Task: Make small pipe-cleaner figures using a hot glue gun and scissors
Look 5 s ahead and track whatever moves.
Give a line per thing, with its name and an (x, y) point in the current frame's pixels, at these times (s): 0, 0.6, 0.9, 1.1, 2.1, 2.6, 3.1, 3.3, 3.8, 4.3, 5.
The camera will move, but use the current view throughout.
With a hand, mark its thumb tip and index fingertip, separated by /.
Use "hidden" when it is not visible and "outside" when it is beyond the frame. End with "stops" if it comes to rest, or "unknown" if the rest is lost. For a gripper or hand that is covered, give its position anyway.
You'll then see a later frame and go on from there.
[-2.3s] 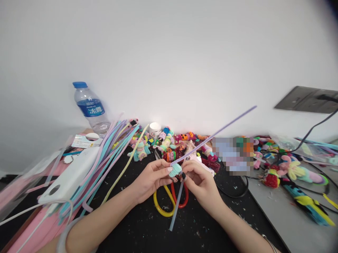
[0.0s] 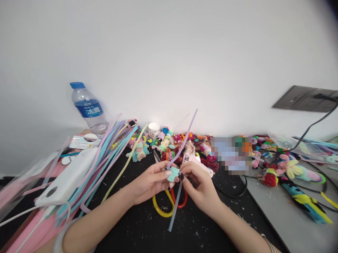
long lavender pipe cleaner: (186, 138) (187, 137) (200, 129) (192, 131) (185, 129) (168, 124) (168, 124) (144, 127) (167, 123) (209, 147) (207, 198)
left hand: (172, 172)/(176, 168) (175, 176)/(177, 166) (175, 174)/(177, 165) (175, 174)/(178, 166) (175, 176)/(175, 170) (173, 171)/(175, 164) (176, 177)/(173, 174) (176, 177)/(173, 173) (177, 177)/(176, 171) (175, 174)/(176, 170) (168, 173)/(174, 168)
right hand: (183, 179)/(180, 179) (183, 176)/(180, 176) (183, 176)/(180, 176) (183, 177)/(180, 177) (183, 180)/(178, 180) (187, 183)/(181, 172) (180, 175)/(180, 169) (179, 175)/(179, 169) (180, 173)/(181, 168) (181, 176)/(181, 165) (187, 174)/(184, 169)

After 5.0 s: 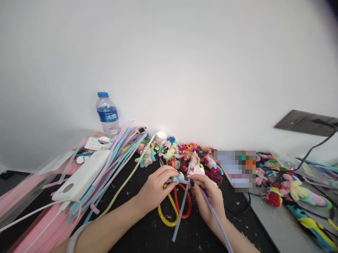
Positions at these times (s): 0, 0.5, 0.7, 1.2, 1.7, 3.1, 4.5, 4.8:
small mint-green pipe-cleaner figure: (178, 178) (179, 180) (180, 182) (179, 185) (180, 184) (181, 183) (179, 178) (181, 180)
long lavender pipe cleaner: (212, 209) (210, 213) (207, 214) (204, 218) (204, 219) (210, 211) (187, 135) (221, 163)
left hand: (175, 181)/(181, 177) (174, 181)/(180, 175) (175, 184)/(178, 179) (179, 186)/(177, 187) (181, 184)/(175, 182) (180, 181)/(177, 179) (180, 178)/(181, 173) (182, 181)/(182, 176)
right hand: (193, 184)/(190, 179) (191, 188)/(186, 175) (188, 189)/(181, 178) (187, 189)/(180, 182) (189, 187)/(181, 181) (187, 184)/(182, 178) (189, 183)/(187, 179) (188, 188)/(185, 187)

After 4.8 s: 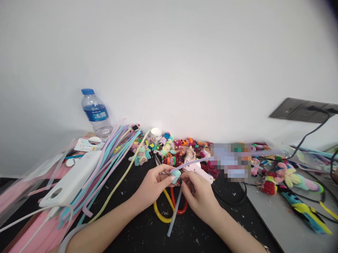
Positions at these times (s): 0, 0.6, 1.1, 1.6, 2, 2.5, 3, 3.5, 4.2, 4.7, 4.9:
long lavender pipe cleaner: (217, 156) (217, 153) (215, 144) (203, 139) (218, 157) (195, 136) (209, 140) (224, 146) (220, 162) (219, 145) (224, 160)
left hand: (177, 177)/(177, 172) (177, 179)/(177, 175) (180, 182)/(178, 177) (179, 179)/(177, 178) (179, 180)/(178, 176) (178, 178)/(174, 177) (178, 179)/(177, 176) (177, 181)/(176, 176) (176, 181)/(176, 180) (178, 180)/(180, 178) (178, 178)/(179, 177)
right hand: (184, 183)/(181, 183) (185, 184)/(184, 187) (185, 183)/(185, 186) (185, 184)/(186, 187) (184, 185)/(184, 188) (184, 182)/(185, 186) (183, 183)/(184, 187) (182, 186)/(183, 189) (181, 186)/(181, 190) (184, 184)/(182, 188) (183, 184)/(178, 185)

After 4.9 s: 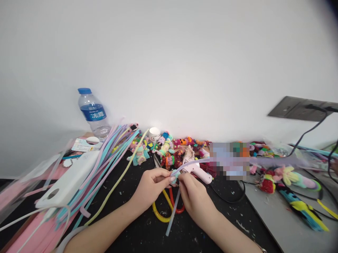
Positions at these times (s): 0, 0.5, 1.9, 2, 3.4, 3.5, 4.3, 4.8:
long lavender pipe cleaner: (222, 159) (185, 130) (225, 203) (222, 206) (224, 212) (228, 212) (242, 215) (213, 218)
left hand: (176, 177)/(177, 176) (174, 175)/(175, 178) (175, 185)/(179, 182) (175, 184)/(178, 179) (176, 179)/(173, 178) (176, 178)/(173, 178) (174, 176)/(174, 173) (176, 178)/(174, 176)
right hand: (181, 184)/(176, 184) (181, 178)/(182, 178) (184, 176)/(186, 185) (185, 177)/(187, 187) (184, 177)/(185, 185) (184, 175)/(186, 184) (181, 177)/(180, 184) (179, 179)/(177, 183)

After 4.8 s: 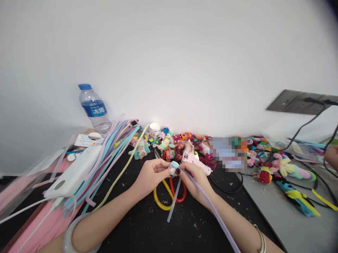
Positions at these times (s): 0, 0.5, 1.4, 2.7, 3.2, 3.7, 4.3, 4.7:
small mint-green pipe-cleaner figure: (174, 168) (174, 167) (174, 168) (161, 150) (161, 148) (164, 150) stops
long lavender pipe cleaner: (211, 205) (221, 204) (206, 203) (193, 141) (204, 148) (206, 188) (212, 186) (210, 188)
pink hot glue gun: (189, 155) (189, 155) (189, 155) (188, 156) (193, 154) (190, 163) stops
left hand: (176, 170)/(174, 168) (175, 172)/(174, 170) (176, 171)/(175, 159) (158, 154)/(158, 146) (158, 153)/(158, 143) (162, 155)/(161, 142) (162, 156)/(163, 144) (162, 156)/(163, 144)
right hand: (179, 171)/(177, 174) (178, 172)/(180, 180) (182, 170)/(179, 171) (194, 166)/(194, 151) (194, 161)/(193, 153) (184, 168)/(180, 165) (185, 167)/(179, 161) (186, 166)/(182, 163)

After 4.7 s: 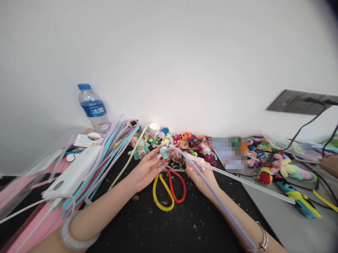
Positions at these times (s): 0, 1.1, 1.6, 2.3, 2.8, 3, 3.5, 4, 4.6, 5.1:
small mint-green pipe-cleaner figure: (165, 153) (173, 163) (175, 168) stops
long lavender pipe cleaner: (210, 188) (205, 198) (201, 206) (207, 206) (210, 205) (210, 205) (212, 208) (207, 209) stops
pink hot glue gun: (192, 162) (189, 154) stops
left hand: (162, 156)/(163, 144) (171, 165)/(174, 156) (177, 175)/(176, 163) (175, 171)/(175, 161) (175, 172)/(176, 163) (174, 171)/(175, 162) (174, 170)/(175, 160) (176, 172)/(176, 162) (177, 170)/(176, 165) (174, 168)/(175, 162)
right hand: (186, 166)/(181, 163) (183, 171)/(185, 162) (184, 171)/(184, 177) (187, 169)/(187, 176) (185, 169)/(187, 178) (185, 169)/(186, 178) (183, 171)/(183, 178) (182, 172)/(182, 179) (181, 172)/(181, 180) (183, 169)/(181, 174)

